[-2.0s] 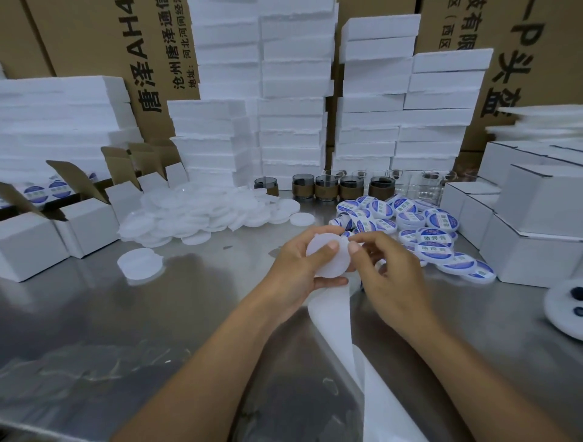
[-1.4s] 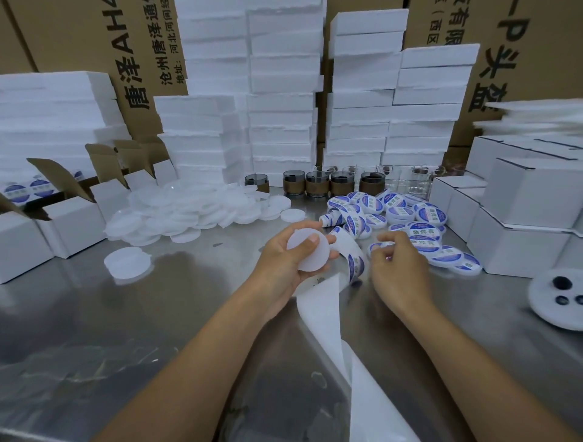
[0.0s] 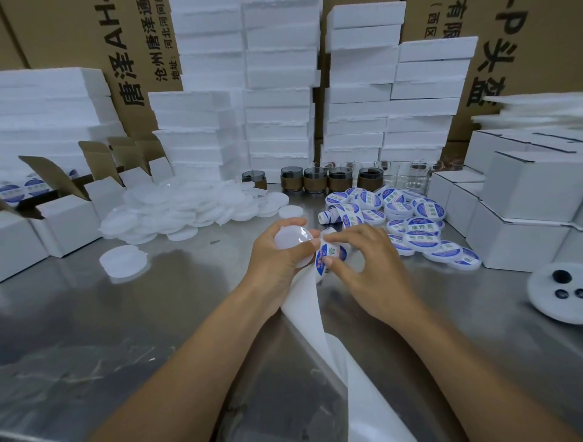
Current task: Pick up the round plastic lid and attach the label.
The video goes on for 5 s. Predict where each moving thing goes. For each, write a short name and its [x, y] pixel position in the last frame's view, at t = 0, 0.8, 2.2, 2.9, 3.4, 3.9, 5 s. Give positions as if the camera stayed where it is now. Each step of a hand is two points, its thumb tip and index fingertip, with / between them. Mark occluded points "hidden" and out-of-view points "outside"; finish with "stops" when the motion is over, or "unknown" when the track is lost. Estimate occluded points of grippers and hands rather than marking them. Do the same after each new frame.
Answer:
round white plastic lid: [293, 244] [292, 248] [282, 245] [314, 239] [315, 241] [318, 243] [326, 247]
label backing strip: [308, 314] [305, 313] [304, 327] stops
round blue and white label: [330, 256] [320, 262] [381, 217] [317, 237] [320, 241] [320, 243] [326, 247]
left hand: [319, 242]/[307, 222] [315, 243]/[304, 225] [309, 241]/[291, 224] [280, 202]/[328, 216] [285, 204]/[328, 219] [292, 204]/[331, 221] [328, 228]/[345, 220]
right hand: [325, 256]/[322, 236] [327, 257]/[325, 244] [402, 231]/[397, 223] [321, 236]/[323, 237] [322, 237]/[331, 243] [322, 238]/[333, 245] [331, 232]/[342, 244]

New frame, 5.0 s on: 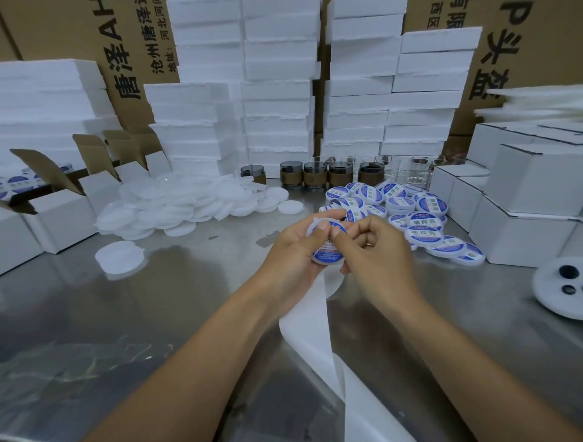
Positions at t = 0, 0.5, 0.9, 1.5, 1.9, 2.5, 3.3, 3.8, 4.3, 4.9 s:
round white plastic lid: [327, 242] [325, 240] [324, 231] [337, 227] [330, 221] [390, 216] hidden hidden hidden hidden
round white plastic lid: [119, 255] [119, 255] [119, 255] [119, 255] [119, 255] [119, 255] [119, 255] [138, 240] [159, 224] [275, 227]
round blue and white label: [328, 242] [325, 241] [324, 231] [337, 227] [330, 221] [390, 216] hidden hidden hidden hidden
left hand: [330, 222]/[347, 214] [326, 220]/[345, 215] [325, 219]/[335, 221] [347, 244]/[342, 219] [328, 223]/[328, 213] [319, 223]/[320, 219] [298, 229]/[303, 221] [153, 250]/[152, 233] [177, 217]/[167, 203] [266, 207]/[290, 202]
right hand: [332, 227]/[344, 239] [332, 220]/[336, 238] [331, 221]/[332, 228] [351, 211]/[349, 222] [338, 220]/[340, 219] [396, 217]/[407, 207] [370, 244]/[360, 241] [372, 251]/[360, 247] [370, 250]/[359, 246] [358, 246]/[354, 223]

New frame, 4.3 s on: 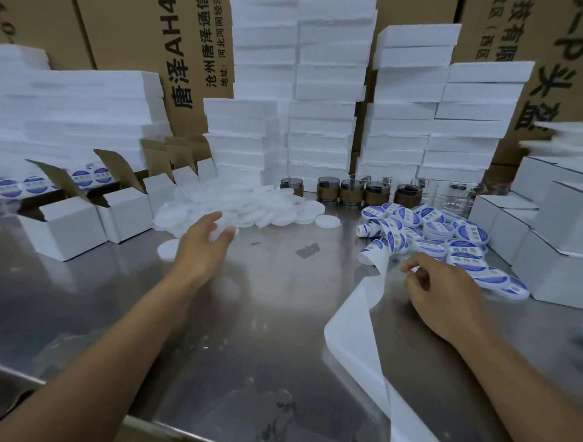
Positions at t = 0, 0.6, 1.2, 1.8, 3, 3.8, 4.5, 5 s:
round white plastic lid: [221, 228] [329, 241] [351, 264] [346, 255] [358, 253] [338, 246] [351, 241] [372, 253]
label backing strip: [352, 334] [352, 334] [354, 334] [336, 332] [336, 340] [334, 343] [341, 361] [341, 361]
round blue and white label: hidden hidden hidden hidden [378, 262] [380, 268] [397, 232] [369, 251]
left hand: [231, 222]/[222, 209] [313, 221]/[337, 219] [353, 233]/[357, 246] [362, 243]/[363, 246] [374, 266]/[381, 245] [354, 248]/[350, 235] [331, 202]/[359, 218] [332, 206]/[393, 235]
right hand: [410, 273]/[400, 268] [399, 267]/[395, 245] [378, 258]/[385, 234] [382, 267]/[379, 255] [379, 263]/[383, 245] [399, 259]/[395, 264] [405, 231]/[413, 240] [371, 246]/[382, 253]

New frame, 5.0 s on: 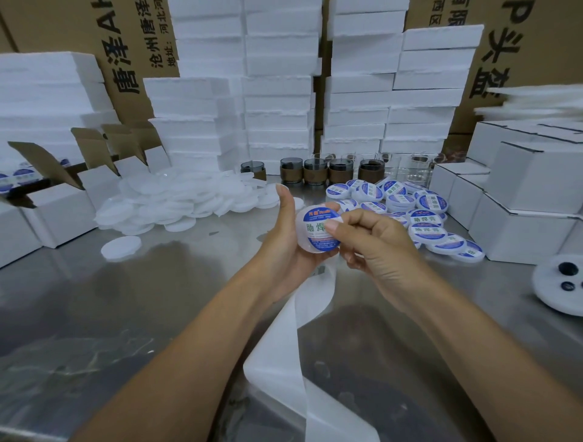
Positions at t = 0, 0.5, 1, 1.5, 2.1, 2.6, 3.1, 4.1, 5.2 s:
round white plastic lid: [316, 229] [321, 232] [322, 233] [322, 234] [332, 236] [341, 242] [327, 240] [335, 221] [334, 213]
round blue and white label: [322, 228] [322, 232] [322, 233] [322, 234] [332, 236] [341, 242] [327, 240] [335, 221] [334, 213]
left hand: [281, 184]/[347, 209] [288, 187]/[345, 211] [337, 216]/[347, 213] [332, 215]/[347, 213] [340, 223]/[355, 211] [341, 222]/[361, 217] [335, 216]/[348, 218] [340, 227]/[338, 212] [331, 225]/[328, 198]
right hand: [323, 222]/[335, 229] [323, 224]/[337, 232] [326, 223]/[337, 232] [327, 227]/[338, 233] [339, 220]/[350, 235] [349, 214]/[361, 227] [335, 213]/[344, 235] [341, 210]/[343, 212] [340, 222]/[340, 202]

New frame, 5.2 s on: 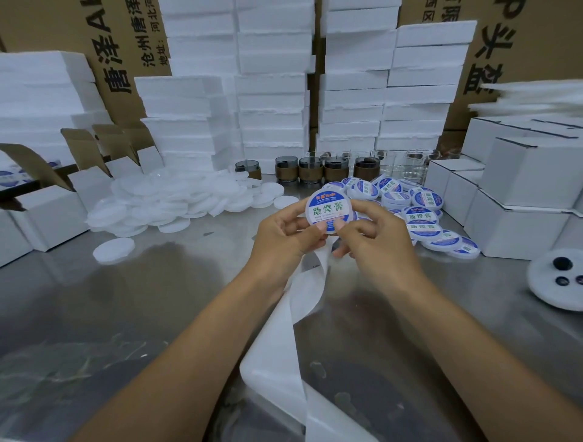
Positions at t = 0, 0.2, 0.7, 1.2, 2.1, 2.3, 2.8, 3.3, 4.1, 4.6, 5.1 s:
round white plastic lid: [329, 211] [332, 211] [397, 227] hidden hidden hidden hidden hidden hidden hidden hidden
round white plastic lid: [114, 250] [114, 250] [114, 250] [114, 250] [248, 193] [321, 209] [308, 220] [271, 230] [298, 245] [293, 238] [295, 237]
label backing strip: [272, 351] [272, 351] [272, 351] [272, 351] [272, 351] [272, 351] [272, 351] [273, 342] [275, 348] [271, 340] [273, 338]
round blue and white label: [329, 211] [332, 211] [397, 227] hidden hidden hidden hidden hidden hidden hidden hidden
round blue and white label: hidden hidden hidden hidden hidden hidden hidden hidden [341, 223] [330, 235] [330, 235]
left hand: [326, 223]/[323, 196] [326, 223]/[324, 201] [296, 222]/[299, 213] [227, 218]/[229, 209] [271, 201]/[244, 168] [344, 226]/[322, 183] [316, 207]/[326, 198] [275, 216]/[279, 205] [315, 230]/[315, 227] [319, 226]/[306, 218] [321, 229]/[311, 219]
right hand: [335, 220]/[334, 200] [337, 220]/[344, 204] [403, 229]/[402, 225] [385, 231]/[380, 217] [358, 224]/[352, 222] [351, 204]/[337, 218] [324, 222]/[316, 226] [340, 234]/[330, 206] [341, 226]/[352, 210] [330, 228]/[342, 221] [324, 244]/[325, 209]

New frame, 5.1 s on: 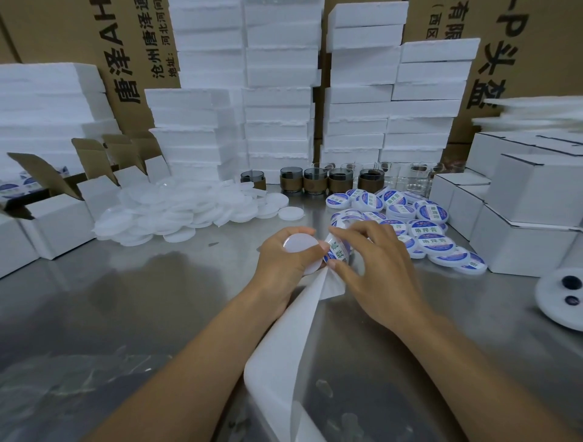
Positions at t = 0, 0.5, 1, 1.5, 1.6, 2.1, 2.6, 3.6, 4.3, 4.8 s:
round white plastic lid: [302, 252] [307, 255] [304, 252] [294, 249] [294, 249] [299, 252] [284, 249] [309, 241] [316, 246] [319, 246]
label backing strip: [279, 354] [280, 356] [280, 358] [279, 357] [279, 358] [282, 360] [275, 356] [262, 375] stops
round blue and white label: [335, 249] [341, 253] [337, 254] [332, 261] [330, 261] [327, 261] [345, 252] [313, 243] [318, 244] [319, 244]
left hand: [327, 242]/[317, 232] [329, 239]/[325, 235] [337, 241]/[321, 232] [324, 242]/[308, 227] [324, 242]/[308, 226] [327, 251]/[315, 228] [308, 244]/[293, 228] [273, 199]/[323, 216] [290, 201]/[331, 224] [331, 230]/[335, 222]
right hand: [329, 257]/[331, 222] [330, 258]/[336, 233] [327, 259]/[339, 244] [328, 258]/[324, 240] [329, 259]/[323, 239] [330, 263]/[330, 250] [361, 239]/[359, 246] [320, 239]/[324, 239] [322, 237]/[329, 239] [327, 238]/[328, 239]

